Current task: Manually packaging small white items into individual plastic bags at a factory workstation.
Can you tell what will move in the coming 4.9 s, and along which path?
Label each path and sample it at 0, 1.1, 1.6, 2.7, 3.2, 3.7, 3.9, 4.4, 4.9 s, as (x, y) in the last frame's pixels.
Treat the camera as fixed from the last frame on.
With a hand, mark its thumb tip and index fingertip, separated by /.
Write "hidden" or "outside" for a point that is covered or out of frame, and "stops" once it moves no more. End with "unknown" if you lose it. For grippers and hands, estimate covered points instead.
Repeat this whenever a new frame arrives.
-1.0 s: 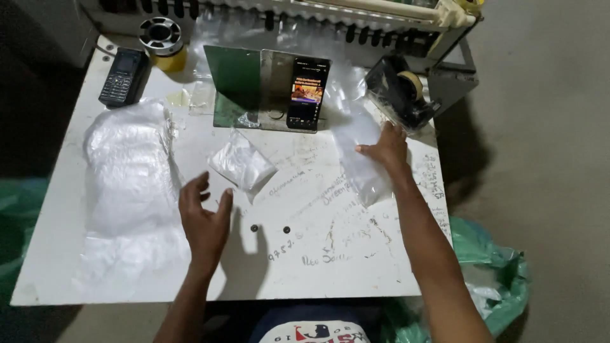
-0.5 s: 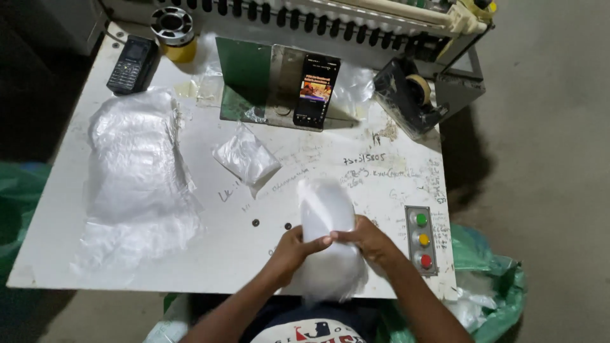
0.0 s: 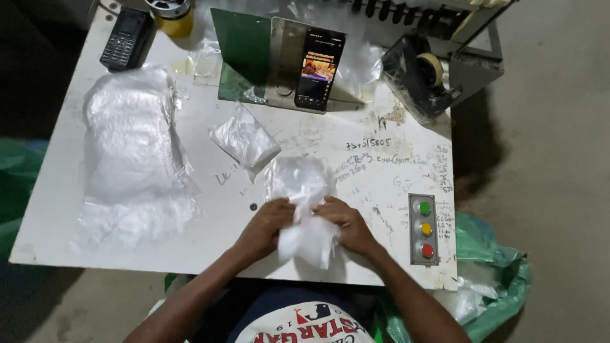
folded bundle of white plastic bags: (305, 210) (308, 212) (315, 219) (348, 221) (342, 209) (334, 183) (341, 171) (308, 212) (317, 220)
single clear plastic bag: hidden hidden hidden (311, 206) (335, 203) (326, 178) (341, 171) (308, 212) (317, 220)
left hand: (286, 226)/(299, 221) (233, 203)/(230, 189) (155, 216)/(154, 215) (300, 204)/(295, 203) (308, 205)/(320, 193) (346, 205)/(347, 202) (350, 219)/(352, 215) (304, 231)/(306, 206) (330, 225)/(332, 225)
right hand: (319, 228)/(317, 217) (307, 217)/(307, 214) (321, 221)/(323, 198) (345, 223)/(349, 212) (349, 227)/(334, 208) (341, 197)/(342, 193) (354, 201)/(347, 200) (341, 203)/(343, 175) (344, 222)/(345, 186)

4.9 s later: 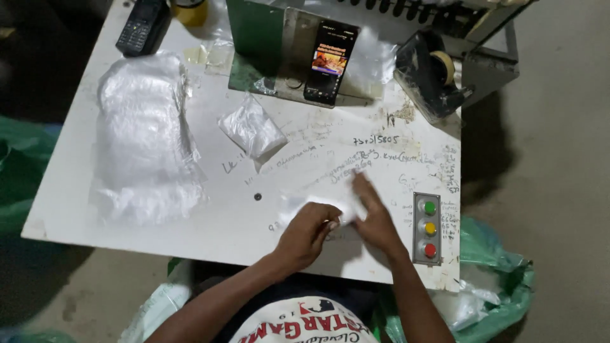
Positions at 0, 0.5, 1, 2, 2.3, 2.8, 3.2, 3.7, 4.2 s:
folded bundle of white plastic bags: (319, 214) (303, 239) (297, 251) (274, 191) (287, 188) (302, 192) (261, 141) (318, 183) (471, 298)
small wrapped white packet: (253, 131) (253, 131) (253, 131) (253, 131) (253, 131) (253, 131) (253, 131) (310, 168) hidden
single clear plastic bag: (319, 214) (303, 239) (297, 251) (274, 191) (287, 188) (302, 192) (261, 141) (318, 183) (471, 298)
left hand: (332, 220)/(334, 220) (298, 222)/(298, 204) (289, 229)/(284, 233) (281, 208)/(277, 204) (305, 205)/(299, 202) (308, 203)/(306, 208) (215, 162)/(220, 153) (274, 216)/(271, 205) (296, 194)/(293, 190)
right hand: (346, 219)/(349, 182) (319, 222)/(319, 210) (303, 234)/(310, 232) (463, 78)/(465, 82) (448, 142)/(449, 139) (307, 199)/(310, 190) (265, 145)/(274, 136) (315, 188)/(323, 181) (455, 309)/(469, 321)

